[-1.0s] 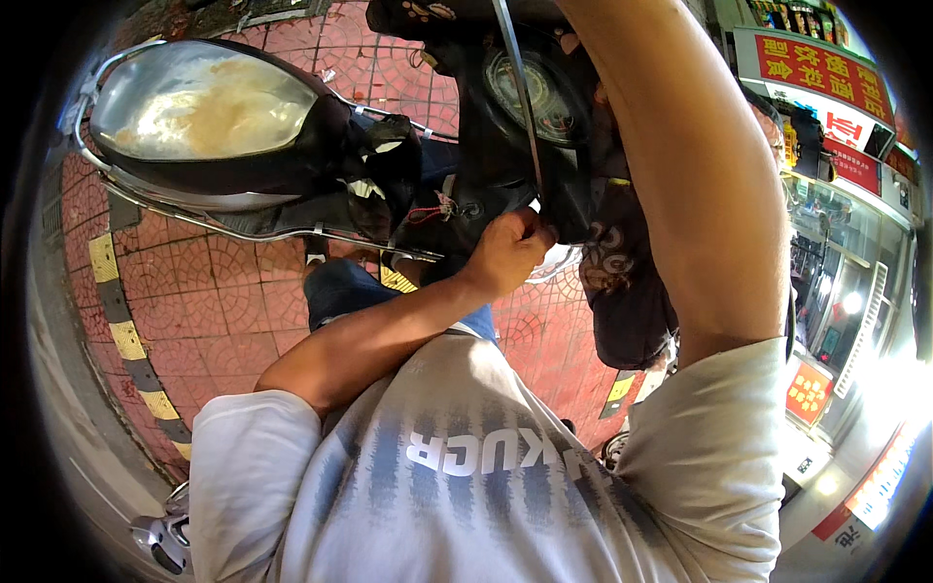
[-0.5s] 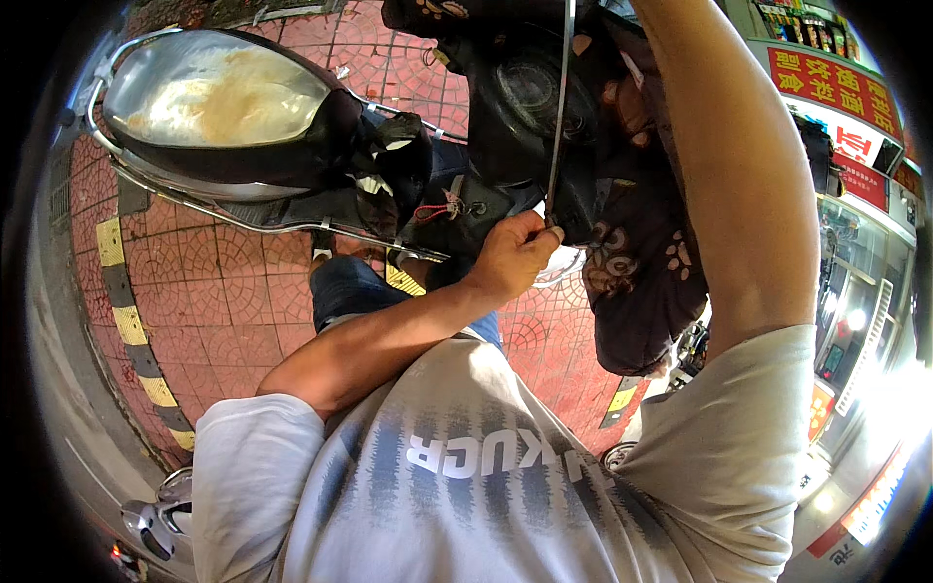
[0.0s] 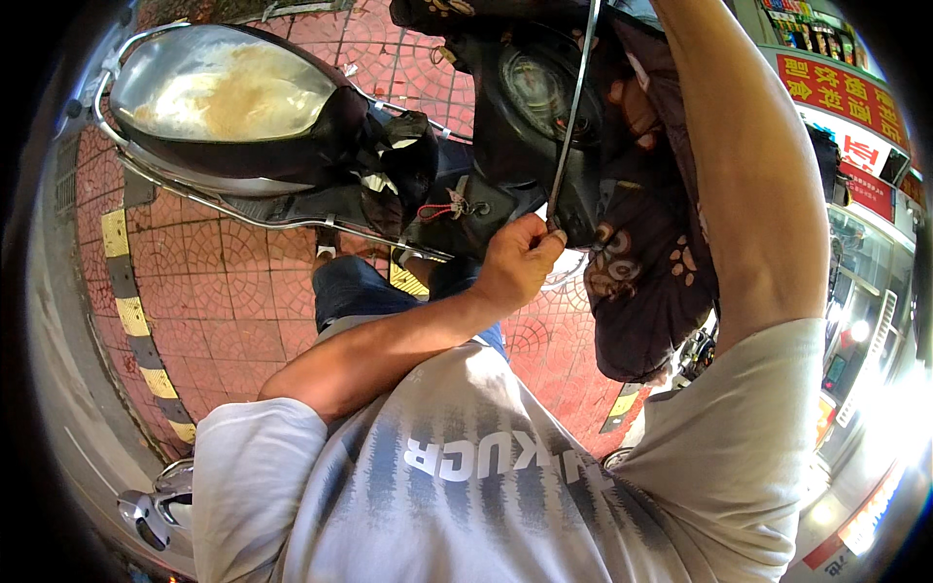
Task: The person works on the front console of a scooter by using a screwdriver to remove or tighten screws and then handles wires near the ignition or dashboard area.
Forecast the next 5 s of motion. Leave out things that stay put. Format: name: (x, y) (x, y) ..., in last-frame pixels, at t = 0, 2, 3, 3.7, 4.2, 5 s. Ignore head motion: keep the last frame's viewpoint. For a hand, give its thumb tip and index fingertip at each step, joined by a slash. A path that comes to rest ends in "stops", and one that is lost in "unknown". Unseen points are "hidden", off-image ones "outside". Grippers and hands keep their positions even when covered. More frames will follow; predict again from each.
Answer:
yellow-handled screwdriver: (583, 66) (767, 358) (543, 294) (552, 289) (543, 291) (527, 275)
left hand: (560, 236)/(550, 256) (552, 226)/(548, 253) (542, 222)/(529, 248) (541, 209)/(522, 233) (538, 198)/(531, 237) (520, 212)/(509, 243)
right hand: outside (724, 303)/(739, 299) (525, 271)/(547, 248) (528, 282)/(543, 242) (518, 285)/(537, 244) (533, 264)/(530, 252)

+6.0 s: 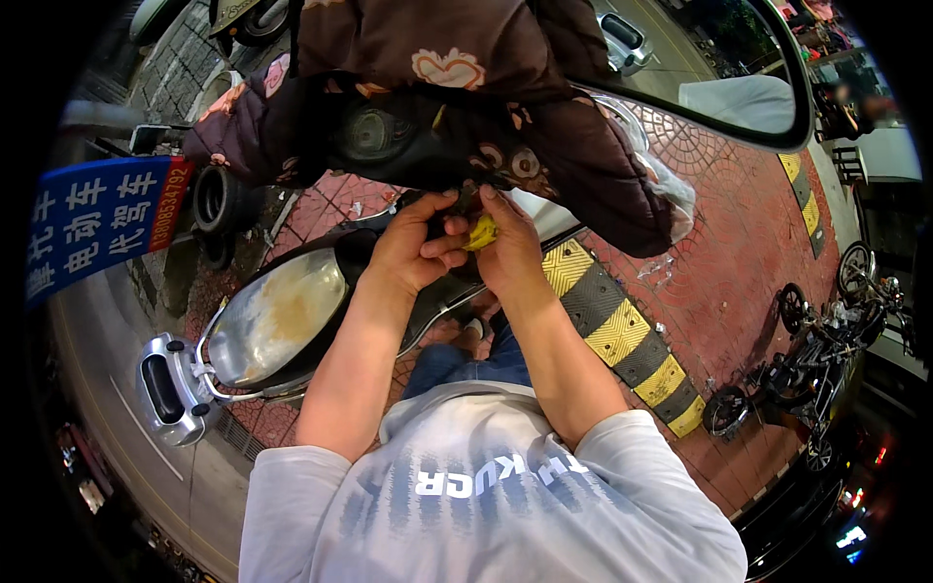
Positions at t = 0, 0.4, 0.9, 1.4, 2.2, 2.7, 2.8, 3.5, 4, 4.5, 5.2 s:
yellow-handled screwdriver: (483, 232) (485, 228) (489, 228) (486, 231) (491, 229) (487, 244) (494, 242) (499, 245) (495, 244) (497, 240) (497, 236)
small black switch: (465, 200) (466, 207) (469, 211) (466, 213) (461, 219) (371, 262) (338, 279) (302, 319) stops
small black switch: hidden hidden hidden hidden hidden hidden hidden (351, 313) (428, 254) (454, 234) (459, 214)
left hand: (445, 194)/(456, 203) (449, 202)/(461, 212) (445, 215)/(460, 222) (447, 218)/(465, 223) (474, 232)/(466, 219) (377, 264)/(372, 257) (348, 276)/(342, 274) (339, 297)/(343, 290) (413, 253)/(439, 225) (440, 232)/(452, 221) (439, 199)/(474, 208)

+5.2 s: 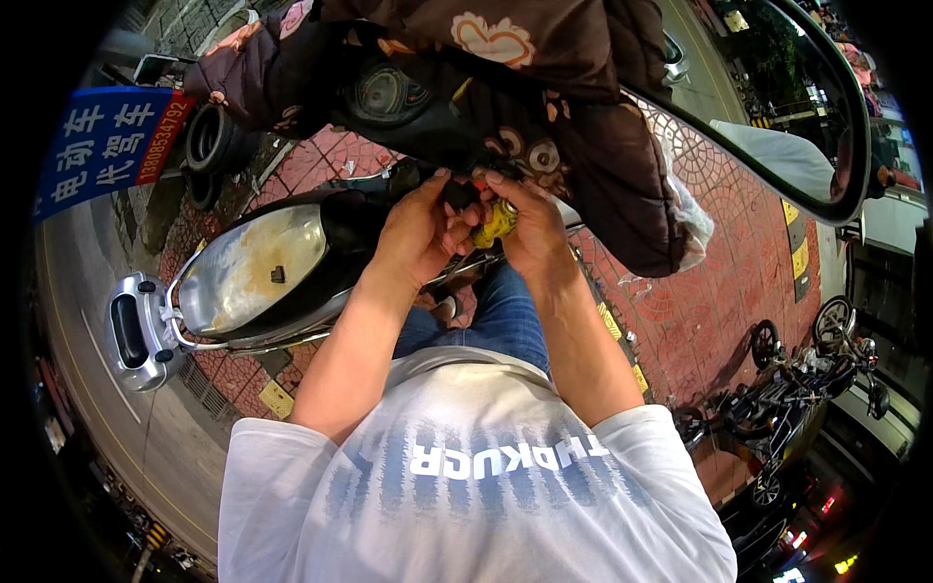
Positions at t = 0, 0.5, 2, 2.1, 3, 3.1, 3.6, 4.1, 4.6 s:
yellow-handled screwdriver: (494, 223) (497, 223) (506, 218) (507, 219) (531, 240) (515, 246) hidden hidden hidden
small black switch: (459, 192) (467, 192) (467, 177) (468, 177) (476, 183) (476, 186) (494, 181) (490, 177) (485, 173)
keys with red cord: hidden hidden hidden hidden hidden hidden hidden (467, 229) (444, 225)
left hand: (441, 173)/(475, 189) (446, 170)/(474, 180) (450, 160)/(472, 161) (450, 159)/(472, 162) (450, 170)/(480, 171) (448, 176)/(474, 179) (474, 201)/(460, 185) (487, 196)/(476, 202) (460, 189)/(460, 192)
right hand: (494, 175)/(482, 175) (496, 173)/(474, 176) (478, 198)/(482, 178) (479, 197)/(482, 179) (503, 214)/(513, 194) (487, 221)/(503, 186) (497, 212)/(500, 165) (488, 206)/(495, 161) (476, 197)/(485, 159)

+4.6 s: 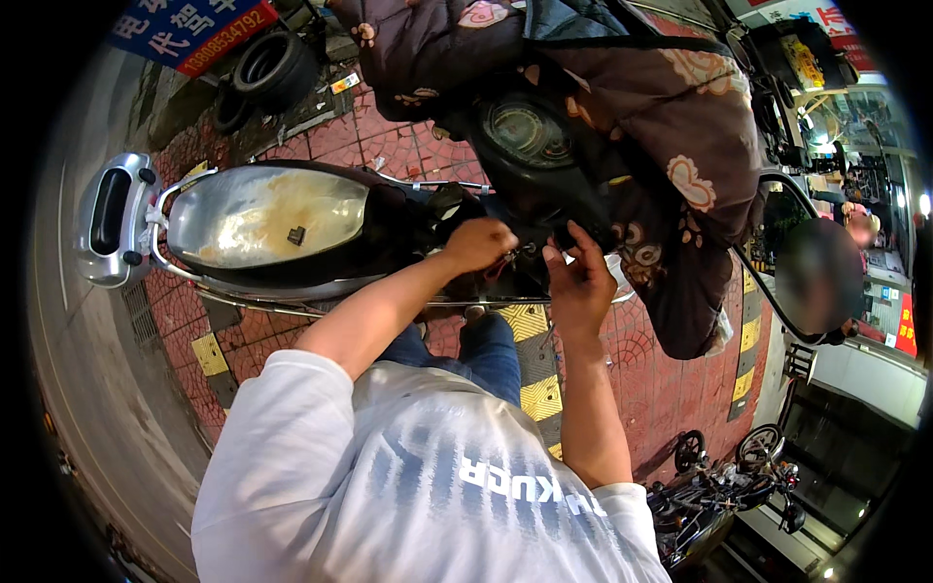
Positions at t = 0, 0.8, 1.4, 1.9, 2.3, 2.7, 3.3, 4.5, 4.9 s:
small black switch: (563, 236) (566, 260) (566, 255) (565, 253) (570, 255) (575, 251) (582, 249) hidden hidden
left hand: (507, 234)/(502, 236) (384, 85)/(408, 74) (386, 86)/(408, 73) (389, 87)/(415, 80) (395, 149)/(412, 155) (550, 230)/(557, 246) (575, 236)/(578, 260) (579, 238)/(577, 262) (570, 230)/(567, 257)
right hand: (547, 252)/(568, 225) (554, 276)/(570, 248) (559, 275)/(568, 249) (559, 274)/(569, 249) (568, 282)/(584, 261) (578, 281)/(600, 269) (577, 270)/(591, 270) (587, 267)/(590, 260) (583, 261)/(587, 260)

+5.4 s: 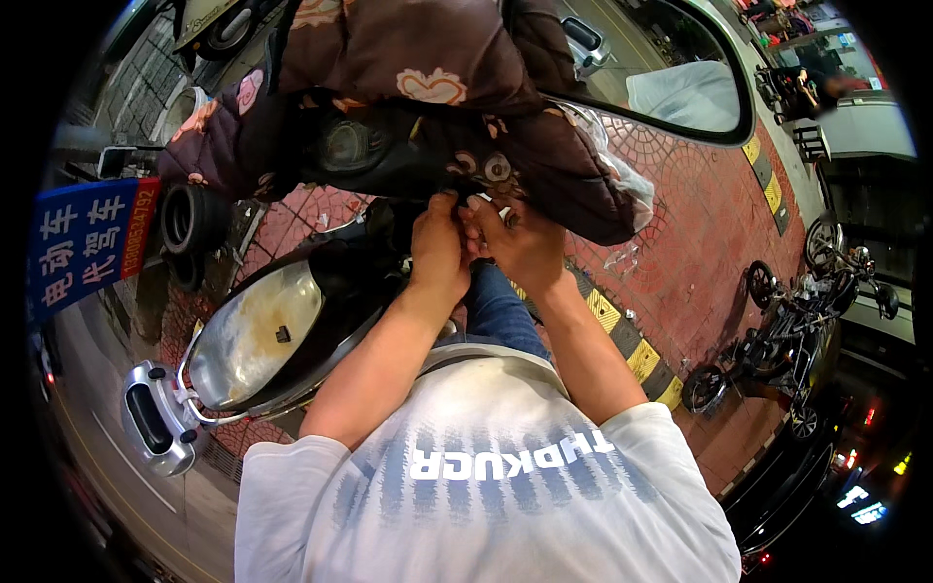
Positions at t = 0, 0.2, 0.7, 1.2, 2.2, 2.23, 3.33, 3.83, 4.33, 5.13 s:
left hand: (449, 193)/(464, 214) (446, 193)/(460, 214) (450, 190)/(463, 215) (450, 193)/(478, 198) (452, 189)/(476, 193) (452, 185)/(475, 195) (349, 245)/(361, 251) (391, 291)/(397, 299) (361, 340)/(370, 347) (456, 212)/(446, 214)
right hand: (477, 206)/(485, 203) (476, 203)/(482, 200) (477, 200)/(486, 190) (483, 196)/(493, 173) (481, 208)/(490, 178) (479, 209)/(489, 178) (477, 202)/(500, 184) (474, 204)/(496, 186) (481, 191)/(507, 191) (486, 198)/(511, 203)

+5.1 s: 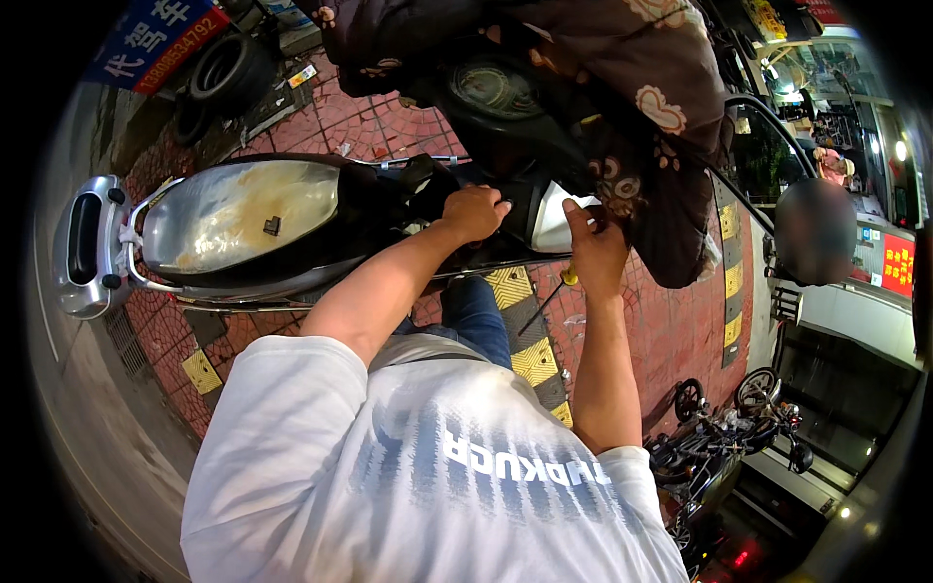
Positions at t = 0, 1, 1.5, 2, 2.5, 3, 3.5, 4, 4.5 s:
yellow-handled screwdriver: (569, 277) (567, 272) (568, 271) (565, 265) (571, 258) (568, 360) (566, 355) (563, 351) (553, 353)
keys with red cord: hidden (506, 208) (491, 212) (475, 216) stops
left hand: (507, 204)/(494, 201) (506, 215)/(491, 210) (505, 212)/(496, 205) (453, 228)/(441, 232) (306, 351)/(311, 360) (469, 217)/(458, 210) (506, 205)/(492, 211) (417, 198)/(404, 203) (291, 221)/(279, 223)
right hand: (569, 204)/(580, 221) (570, 203)/(578, 222) (572, 202)/(580, 221) (575, 192)/(581, 209) (582, 192)/(584, 206) (547, 311)/(544, 308) (516, 413)/(522, 417) (547, 350)/(552, 358) (539, 355)/(546, 360)

